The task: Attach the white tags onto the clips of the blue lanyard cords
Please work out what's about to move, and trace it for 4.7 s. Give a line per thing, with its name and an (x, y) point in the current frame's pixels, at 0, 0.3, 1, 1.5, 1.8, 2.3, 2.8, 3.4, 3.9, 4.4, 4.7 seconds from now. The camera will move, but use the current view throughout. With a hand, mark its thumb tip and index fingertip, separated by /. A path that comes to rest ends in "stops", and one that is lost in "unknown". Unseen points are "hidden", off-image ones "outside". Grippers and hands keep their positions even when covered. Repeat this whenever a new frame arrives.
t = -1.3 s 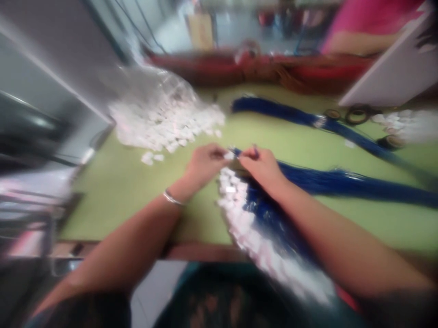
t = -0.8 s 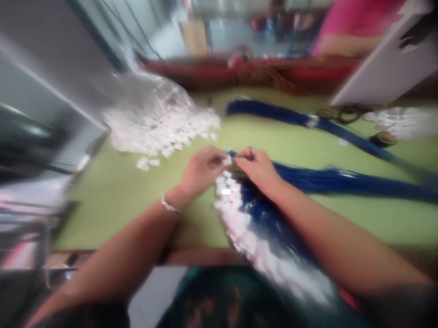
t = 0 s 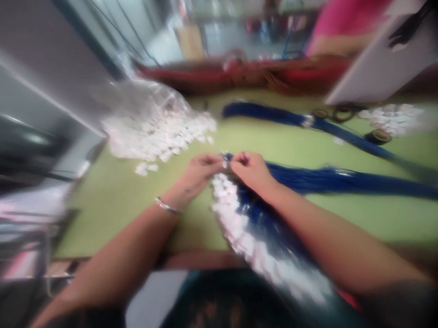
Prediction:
left hand: (226, 164)/(222, 163) (227, 167)/(223, 164) (228, 169)/(228, 166) (228, 165)/(226, 163) (225, 165)/(224, 161) (233, 184)/(237, 184) unknown
right hand: (233, 165)/(234, 169) (232, 167)/(232, 171) (233, 172)/(233, 175) (231, 169)/(230, 172) (232, 168)/(236, 174) (230, 159)/(231, 160) (229, 164)/(232, 167) (233, 167)/(234, 169) (229, 165)/(229, 168) (230, 168)/(230, 171) (229, 168)/(231, 174)

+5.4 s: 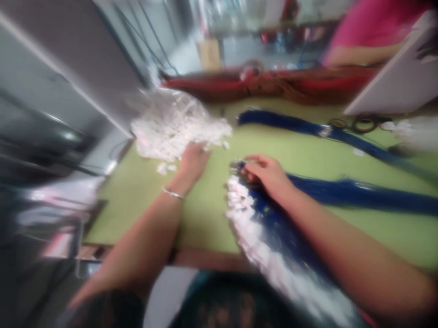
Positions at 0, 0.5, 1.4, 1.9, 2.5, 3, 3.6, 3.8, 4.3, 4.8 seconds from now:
long bundle of blue cords with metal clips: (335, 194) (332, 191) (331, 191) (333, 192) (343, 193) (345, 194) (339, 192) (340, 193) (339, 192) (349, 193)
small white tag: hidden (231, 162) (237, 169) (237, 167) hidden hidden hidden hidden hidden hidden
small white tag: hidden hidden hidden hidden (226, 144) (230, 153) (237, 167) (237, 171) (237, 172) (236, 180)
left hand: (209, 153)/(211, 148) (228, 159)/(227, 158) (239, 168)/(236, 167) (237, 170)/(237, 169) (222, 146)/(226, 140) unknown
right hand: (243, 165)/(243, 162) (243, 171)/(245, 174) (244, 175)/(244, 179) (245, 174)/(246, 182) (243, 170)/(242, 172) (245, 168)/(245, 173) (244, 173)/(243, 179) (243, 176)/(244, 182) (244, 174)/(243, 180) (251, 167)/(249, 171)

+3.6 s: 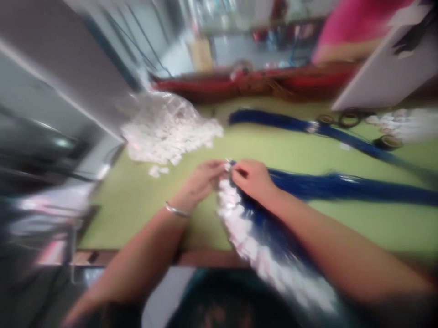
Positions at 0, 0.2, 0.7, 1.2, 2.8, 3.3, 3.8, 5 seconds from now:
long bundle of blue cords with metal clips: (323, 186) (324, 186) (323, 186) (332, 186) (337, 183) (321, 185) (332, 184) (331, 177)
small white tag: (227, 167) (228, 170) (228, 172) (227, 180) hidden hidden hidden hidden
left hand: (229, 167)/(228, 165) (229, 168)/(229, 167) (231, 168)/(229, 169) (231, 180)/(230, 183) (196, 161)/(200, 162) (184, 156)/(183, 154) (228, 154)/(229, 153) (233, 153)/(233, 160)
right hand: (234, 172)/(233, 178) (233, 175)/(235, 181) (234, 173)/(234, 178) (241, 166)/(240, 170) (242, 152)/(241, 153) (238, 160)/(236, 159) (243, 152)/(244, 155) (241, 160)/(246, 163)

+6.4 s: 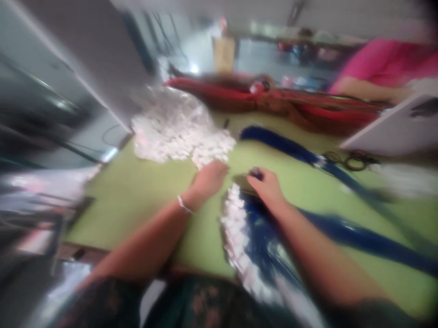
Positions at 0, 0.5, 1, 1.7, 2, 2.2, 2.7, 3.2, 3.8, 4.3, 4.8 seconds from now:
small white tag: hidden (241, 180) (240, 178) (242, 177) (241, 179) (242, 179) (243, 194) hidden hidden hidden hidden
left hand: (227, 171)/(230, 171) (242, 178)/(244, 180) (241, 177)/(240, 180) (241, 176)/(239, 178) (241, 179)/(240, 179) (242, 180)/(241, 180) (241, 190)/(242, 193) (219, 167)/(225, 165) (242, 179)/(241, 179) (239, 172)/(239, 177) (243, 175)/(243, 182)

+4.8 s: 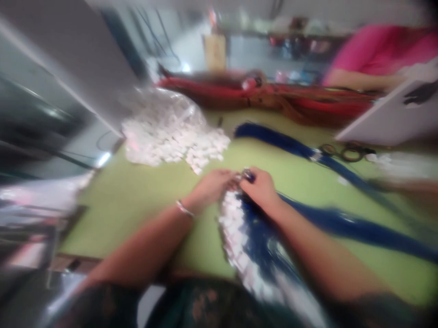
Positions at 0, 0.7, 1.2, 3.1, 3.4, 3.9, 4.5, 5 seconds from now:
small white tag: hidden hidden hidden (233, 173) (234, 176) (237, 176) (237, 176) (241, 192)

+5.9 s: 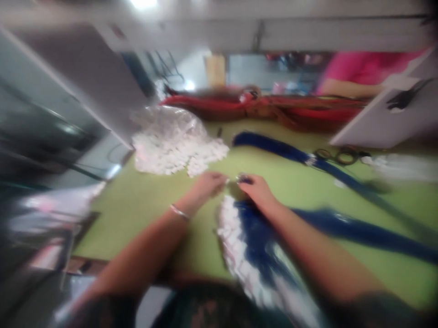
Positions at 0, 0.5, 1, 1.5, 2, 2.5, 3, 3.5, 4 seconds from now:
small white tag: hidden hidden hidden hidden hidden (205, 168) (232, 182) stops

